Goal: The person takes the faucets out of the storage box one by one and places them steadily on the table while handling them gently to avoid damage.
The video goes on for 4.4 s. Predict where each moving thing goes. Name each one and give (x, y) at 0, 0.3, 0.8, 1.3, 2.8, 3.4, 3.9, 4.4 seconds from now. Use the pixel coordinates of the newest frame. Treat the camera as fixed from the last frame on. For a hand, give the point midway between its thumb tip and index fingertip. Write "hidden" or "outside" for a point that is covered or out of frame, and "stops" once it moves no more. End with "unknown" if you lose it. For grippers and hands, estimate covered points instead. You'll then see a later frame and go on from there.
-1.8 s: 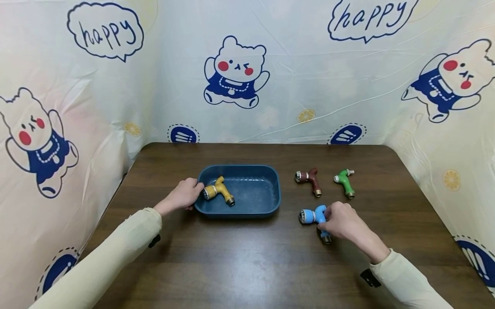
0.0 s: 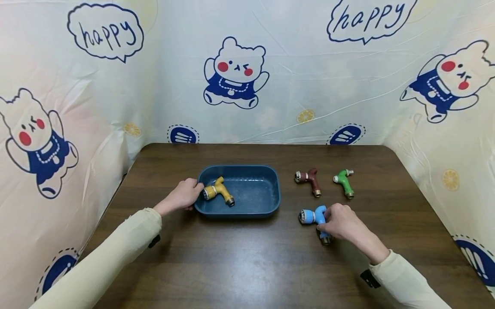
right hand: (315, 226) (314, 226) (314, 225) (314, 225) (315, 214) (309, 205) (306, 200) (301, 197)

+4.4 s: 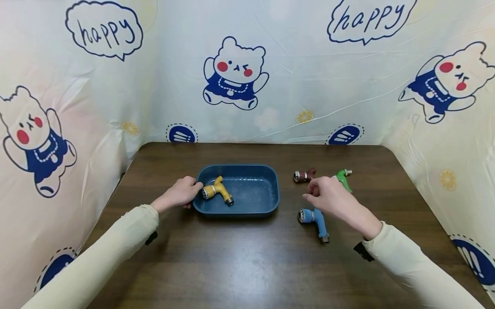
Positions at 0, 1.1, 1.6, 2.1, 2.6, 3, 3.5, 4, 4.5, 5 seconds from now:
right hand: (300, 197) (286, 191) (279, 187) (271, 183) (265, 179) (261, 178) (257, 177) (253, 176) (247, 177) (245, 179)

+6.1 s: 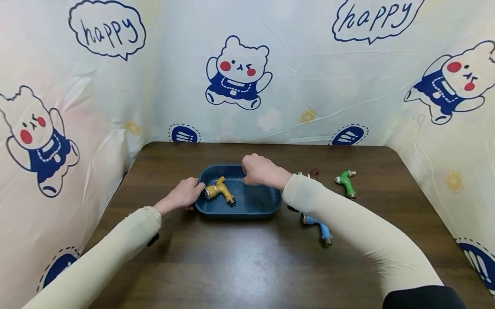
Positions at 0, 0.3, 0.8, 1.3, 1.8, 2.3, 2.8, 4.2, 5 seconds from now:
yellow faucet: (221, 189) (221, 189) (221, 189) (221, 189) (221, 189) (220, 189) (224, 190) (236, 193) (235, 192)
right hand: (239, 180) (233, 183) (225, 188) (222, 191) (220, 193) (219, 193) (224, 195) (242, 189) (232, 192)

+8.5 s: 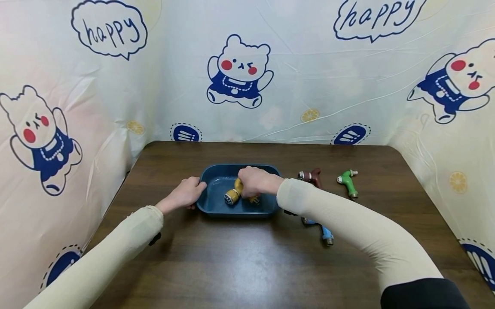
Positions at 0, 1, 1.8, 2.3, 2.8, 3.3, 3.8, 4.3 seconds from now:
yellow faucet: (238, 191) (243, 189) (246, 189) (247, 190) (249, 189) (251, 190) stops
right hand: (235, 191) (240, 189) (242, 189) (245, 191) (248, 192) (251, 193) stops

